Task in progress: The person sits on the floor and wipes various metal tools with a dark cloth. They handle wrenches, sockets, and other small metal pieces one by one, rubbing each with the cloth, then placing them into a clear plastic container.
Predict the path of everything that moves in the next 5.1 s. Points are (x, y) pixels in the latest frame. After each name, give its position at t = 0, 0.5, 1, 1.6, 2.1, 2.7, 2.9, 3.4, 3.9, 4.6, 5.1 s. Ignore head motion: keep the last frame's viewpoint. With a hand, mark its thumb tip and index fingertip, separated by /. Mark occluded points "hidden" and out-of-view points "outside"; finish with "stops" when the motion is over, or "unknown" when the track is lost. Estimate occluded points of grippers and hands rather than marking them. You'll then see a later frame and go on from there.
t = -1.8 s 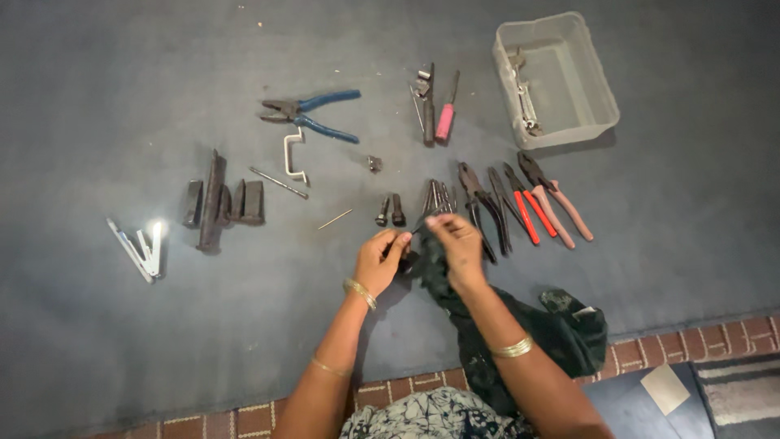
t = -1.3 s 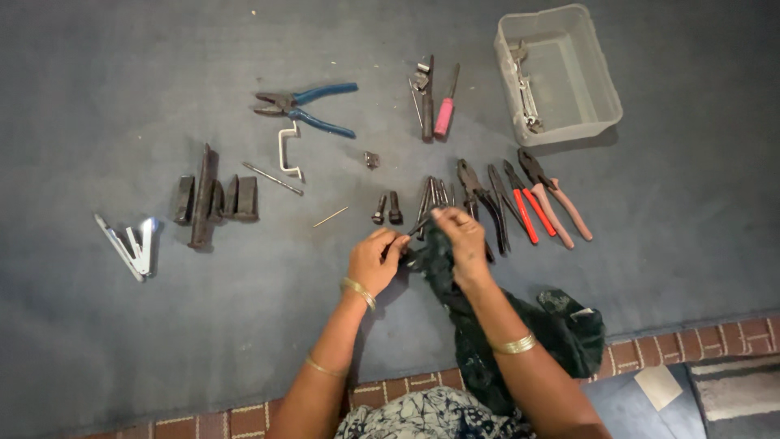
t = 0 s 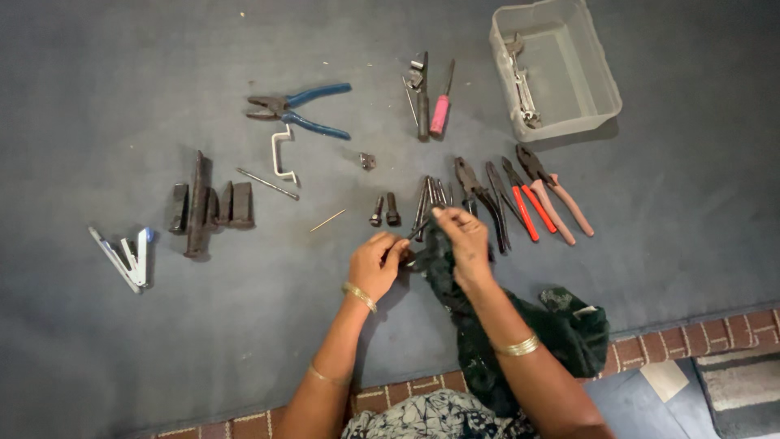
dark green cloth: (509, 329) (510, 327) (499, 322) (499, 292) (481, 268) (481, 279) (480, 282) (479, 289) (498, 318) (521, 331) (523, 326)
long dark nail: (414, 232) (383, 195) (424, 234) (568, 22) (546, 17) (548, 25) stops
small chrome socket: (414, 78) (414, 78) (414, 78) (414, 78) (414, 78) (414, 78) (414, 78) (421, 79) (388, 216) (395, 223) (392, 225)
left hand: (403, 241)/(400, 245) (372, 225)/(382, 233) (416, 237)/(416, 240) (410, 222)/(409, 232) (406, 214)/(405, 225) (407, 219)/(406, 229) (407, 221)/(408, 231) (405, 223)/(406, 234) (370, 212)/(393, 202) (385, 223)/(400, 217) (383, 222)/(400, 214)
right hand: (434, 216)/(435, 217) (407, 245)/(411, 240) (453, 237)/(435, 216) (590, 23)/(574, 19) (565, 16)/(559, 16) (531, 6)/outside (451, 44)/(453, 35) (413, 77)/(415, 67) (391, 223)/(395, 195) (419, 240)/(420, 219) (396, 248)/(401, 230)

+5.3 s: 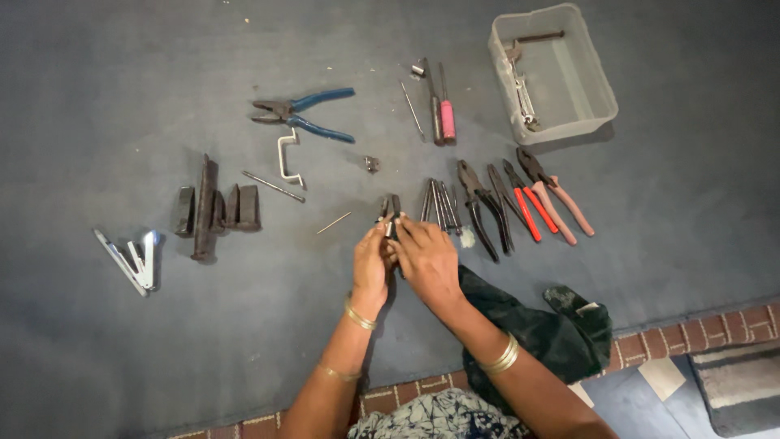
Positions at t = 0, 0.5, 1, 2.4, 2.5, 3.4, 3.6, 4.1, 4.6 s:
left hand: (380, 227)/(395, 217) (381, 232)/(400, 218) (396, 223)/(419, 215) (392, 230)/(405, 222) (394, 226)/(409, 217) (390, 225)/(409, 222) (382, 225)/(404, 218) (382, 222)/(405, 217) (379, 215)/(412, 211)
right hand: (396, 247)/(398, 226) (398, 251)/(399, 230) (414, 230)/(421, 228) (409, 230)/(415, 221) (406, 233)/(411, 226) (414, 239)/(409, 224) (410, 242)/(406, 227) (404, 242)/(406, 233) (410, 239)/(409, 228)

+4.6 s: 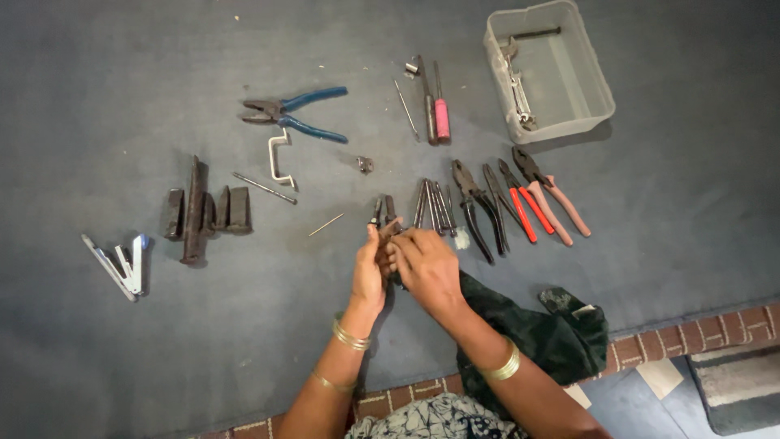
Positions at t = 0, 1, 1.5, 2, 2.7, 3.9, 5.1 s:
left hand: (369, 222)/(403, 217) (370, 231)/(405, 229) (371, 229)/(410, 236) (378, 227)/(406, 238) (411, 254)/(413, 236) (404, 245)/(392, 225) (403, 242)/(403, 223)
right hand: (401, 247)/(399, 236) (407, 237)/(421, 234) (413, 232)/(423, 224) (406, 240)/(408, 234) (412, 233)/(415, 228) (411, 234)/(417, 236) (419, 235)/(427, 222)

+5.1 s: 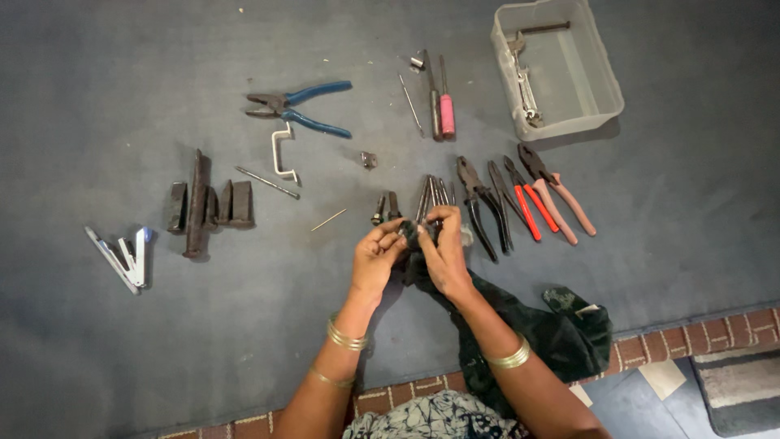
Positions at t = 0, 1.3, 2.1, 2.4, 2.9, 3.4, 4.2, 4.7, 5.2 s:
small chrome socket: (405, 230) hidden hidden hidden (393, 233) (392, 234) (390, 236) (396, 239) (396, 236)
left hand: (406, 238)/(406, 218) (393, 236)/(383, 218) (391, 228)/(393, 229) (398, 231)/(402, 236) (386, 227)/(392, 235) (410, 235)/(411, 242) (383, 228)/(389, 237) stops
right hand: (422, 231)/(430, 218) (412, 234)/(407, 225) (411, 240)/(408, 228) (416, 233)/(419, 224) (407, 245)/(399, 225) (430, 227)/(423, 222) (399, 247)/(403, 231) (407, 241)/(412, 225) (406, 241)/(403, 231)

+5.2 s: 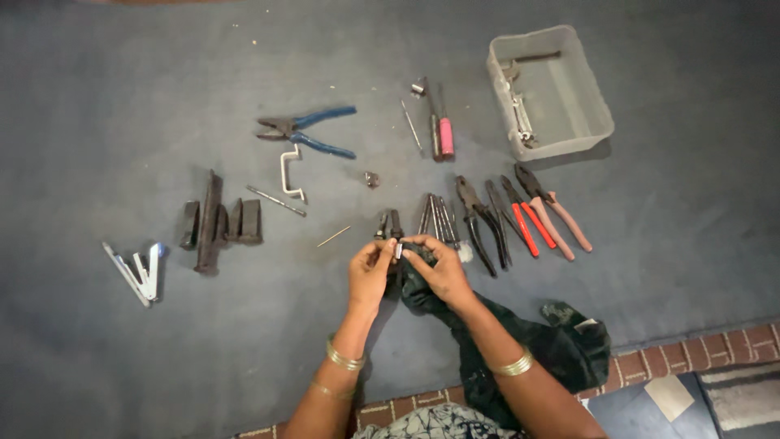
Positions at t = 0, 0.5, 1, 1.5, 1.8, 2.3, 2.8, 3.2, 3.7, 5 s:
right hand: (407, 254)/(405, 245) (413, 248)/(408, 242) (413, 248)/(411, 249) (412, 244)/(411, 250) (410, 250)/(407, 251) (408, 250)/(406, 254) (408, 249)/(412, 250) (409, 244)/(414, 246) (412, 240)/(426, 249) (413, 244)/(419, 235)

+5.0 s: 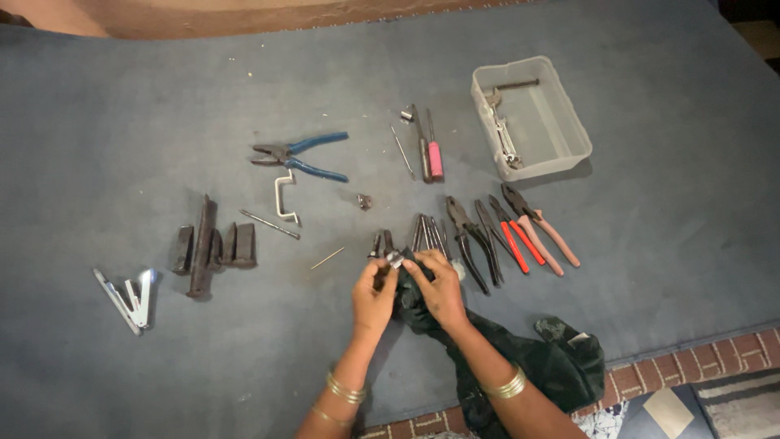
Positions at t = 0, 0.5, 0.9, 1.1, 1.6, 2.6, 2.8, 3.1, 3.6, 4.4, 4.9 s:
right hand: (407, 265)/(413, 257) (409, 272)/(408, 265) (410, 267)/(410, 260) (412, 267)/(411, 253) (412, 264)/(413, 269) (412, 264)/(416, 269) (410, 268)/(413, 270) (406, 275)/(403, 269) (408, 271)/(411, 268) (409, 259)/(420, 270) (409, 260)/(419, 270)

